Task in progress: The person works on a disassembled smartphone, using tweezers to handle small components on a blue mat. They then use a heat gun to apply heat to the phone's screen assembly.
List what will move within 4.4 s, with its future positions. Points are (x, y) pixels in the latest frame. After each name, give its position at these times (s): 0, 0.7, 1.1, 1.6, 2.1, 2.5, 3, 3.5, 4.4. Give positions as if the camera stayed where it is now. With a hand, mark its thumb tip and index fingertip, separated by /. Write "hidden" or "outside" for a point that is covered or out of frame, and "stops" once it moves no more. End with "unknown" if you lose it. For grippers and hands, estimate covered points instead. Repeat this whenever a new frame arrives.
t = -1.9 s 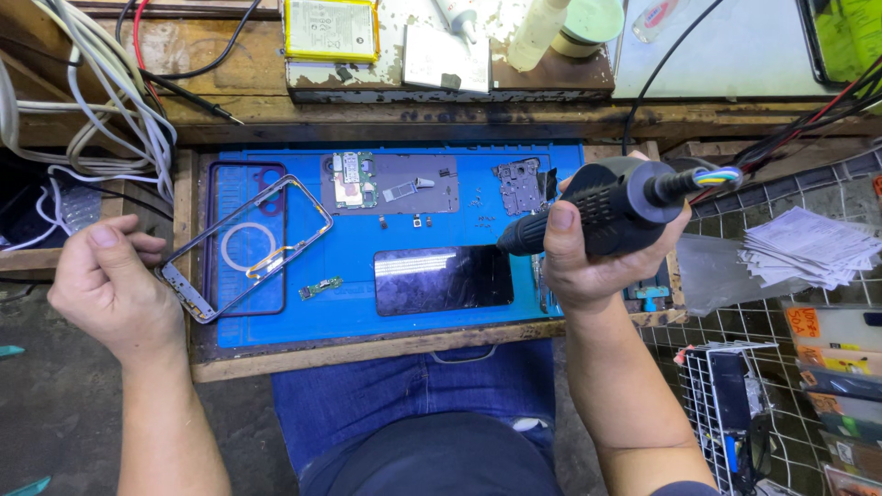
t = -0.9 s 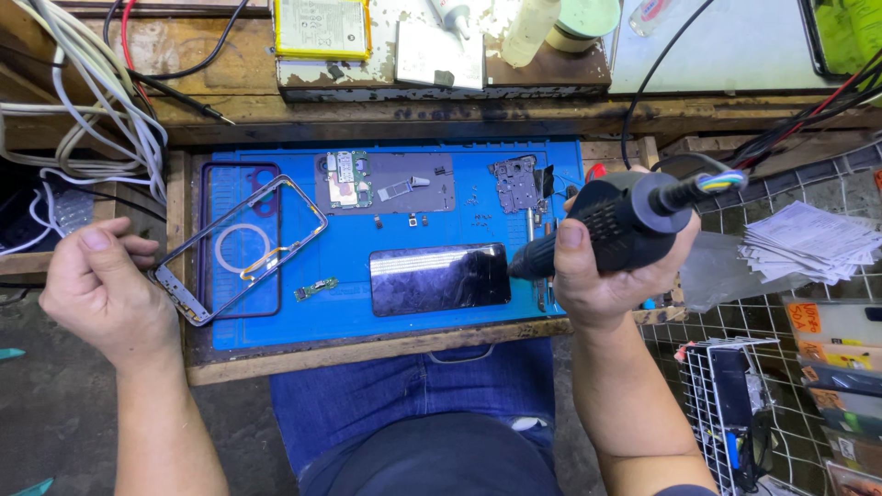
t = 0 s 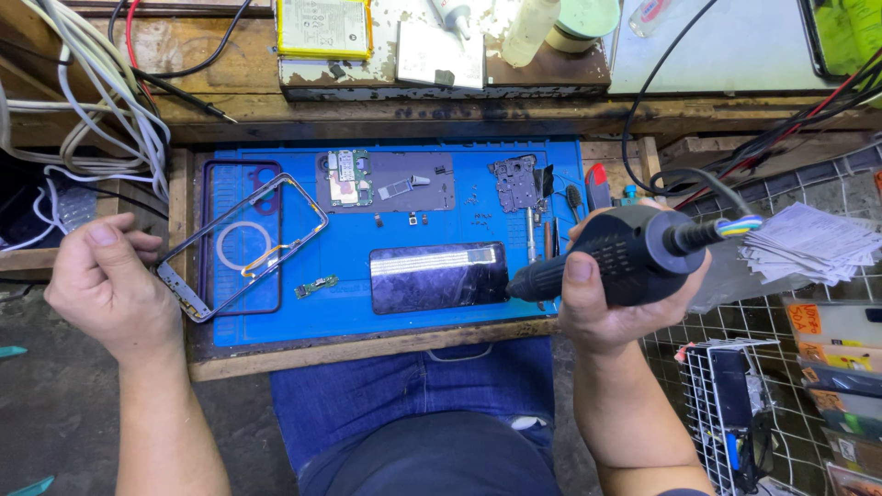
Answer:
black heat gun: (627, 258) (620, 217) (603, 208) (537, 203) (452, 203) (435, 205) (545, 206) (534, 211) (475, 210)
right hand: (581, 258)/(664, 218) (582, 211)/(679, 177) (564, 201)/(655, 166) (484, 207)/(563, 161) (396, 216)/(471, 166) (380, 219)/(461, 164) (498, 206)/(592, 160) (488, 213)/(572, 165) (423, 219)/(503, 166)

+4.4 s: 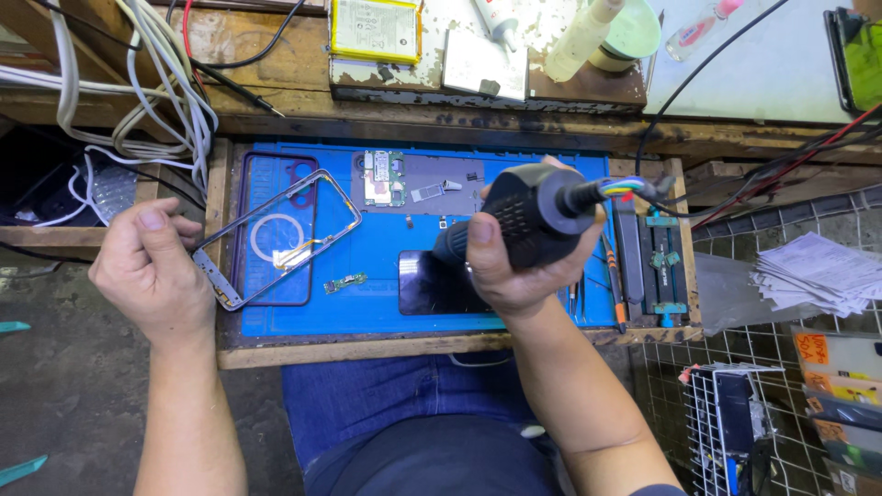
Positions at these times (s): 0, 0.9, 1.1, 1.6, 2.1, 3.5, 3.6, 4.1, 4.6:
black heat gun: (526, 218) (545, 217) (507, 223) (493, 224) (484, 223) (513, 283) (528, 285) (608, 295) (543, 294)
right hand: (475, 222)/(558, 177) (492, 216)/(579, 176) (454, 224)/(536, 182) (438, 230)/(520, 185) (429, 236)/(512, 181) (460, 298)/(531, 224) (476, 294)/(551, 227) (553, 302)/(653, 254) (495, 304)/(572, 235)

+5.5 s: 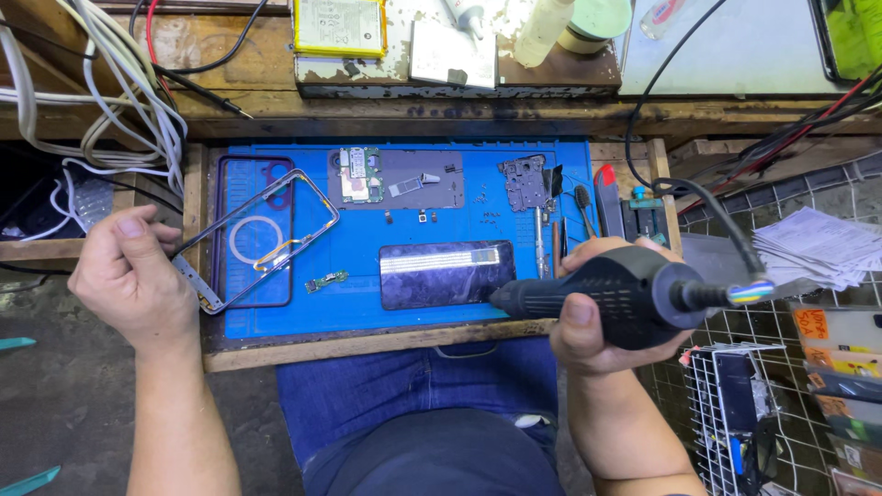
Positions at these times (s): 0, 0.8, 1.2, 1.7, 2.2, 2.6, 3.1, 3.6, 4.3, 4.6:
black heat gun: (617, 296) (652, 269) (649, 262) (647, 239) (635, 225) (639, 279) (554, 300) (449, 295) (443, 286) (445, 287)
right hand: (578, 295)/(668, 248) (619, 265)/(726, 235) (617, 257)/(721, 219) (617, 231)/(730, 201) (603, 216)/(722, 187) (604, 277)/(701, 242) (503, 304)/(572, 249) (399, 316)/(470, 238) (393, 300)/(465, 226) (397, 305)/(466, 231)

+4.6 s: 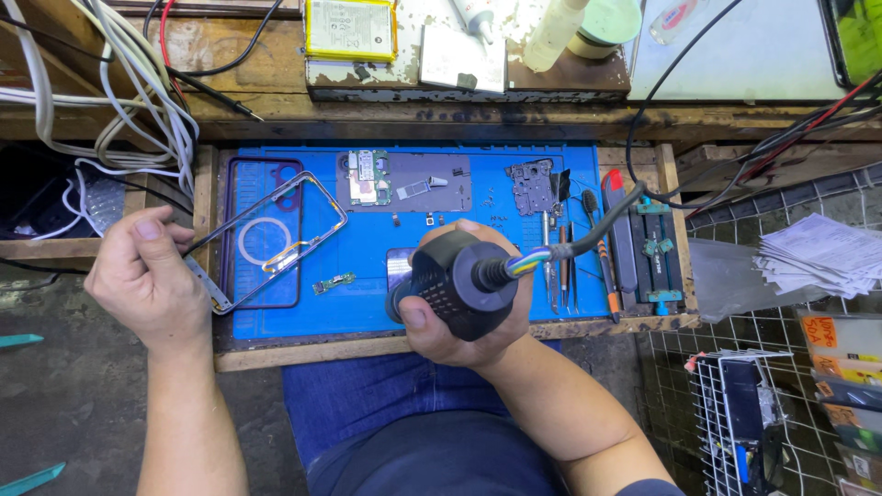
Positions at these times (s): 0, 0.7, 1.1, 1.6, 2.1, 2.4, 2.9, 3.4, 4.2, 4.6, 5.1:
black heat gun: (456, 285) (590, 288) (633, 279) (630, 227) (611, 216) (574, 214) (504, 211) (452, 211) (556, 217) (621, 226) (625, 223)
right hand: (408, 303)/(479, 230) (538, 295)/(631, 240) (592, 277)/(700, 244) (590, 220)/(689, 195) (570, 209)/(668, 179) (530, 212)/(619, 172) (450, 214)/(534, 165) (400, 221)/(476, 165) (504, 221)/(594, 176) (577, 224)/(678, 190) (579, 222)/(678, 189)

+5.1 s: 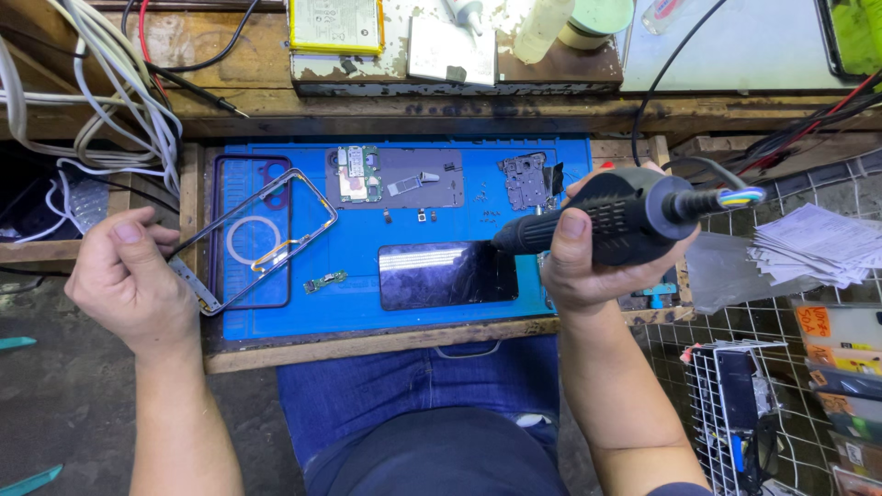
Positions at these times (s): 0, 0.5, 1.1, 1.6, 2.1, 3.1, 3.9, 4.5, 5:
black heat gun: (617, 218) (527, 216) (458, 213) (435, 201) (435, 204) (469, 186) (550, 188) (605, 197) (631, 202)
right hand: (571, 217)/(671, 182) (477, 222)/(570, 176) (403, 222)/(490, 161) (381, 218)/(469, 147) (379, 227)/(460, 141) (411, 205)/(497, 135) (498, 196)/(604, 147) (557, 195)/(657, 157) (585, 198)/(681, 160)

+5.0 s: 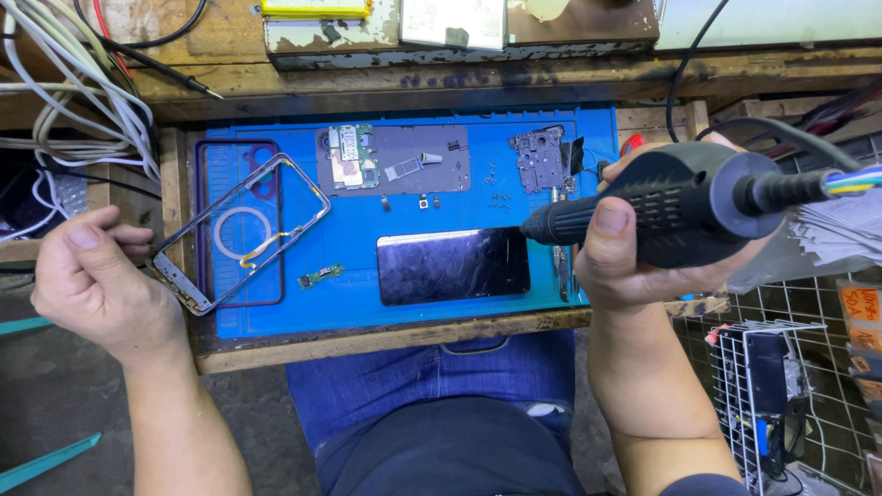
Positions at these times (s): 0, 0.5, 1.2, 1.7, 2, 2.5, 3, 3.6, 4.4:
black heat gun: (673, 207) (686, 249) (686, 315) (647, 323) (616, 326) (544, 333) (467, 332) (449, 320) (516, 315)
left hand: (82, 238)/(124, 227) (79, 237)/(123, 227) (79, 240)/(123, 230) (78, 241)/(122, 231) (75, 242)/(120, 232) (76, 242)/(119, 231) (70, 248)/(114, 232) stops
right hand: (613, 201)/(744, 152) (628, 244)/(754, 197) (635, 309)/(737, 261) (588, 331)/(686, 263) (553, 337)/(657, 260) (480, 354)/(577, 264) (409, 354)/(477, 248) (387, 346)/(465, 240) (448, 337)/(536, 248)

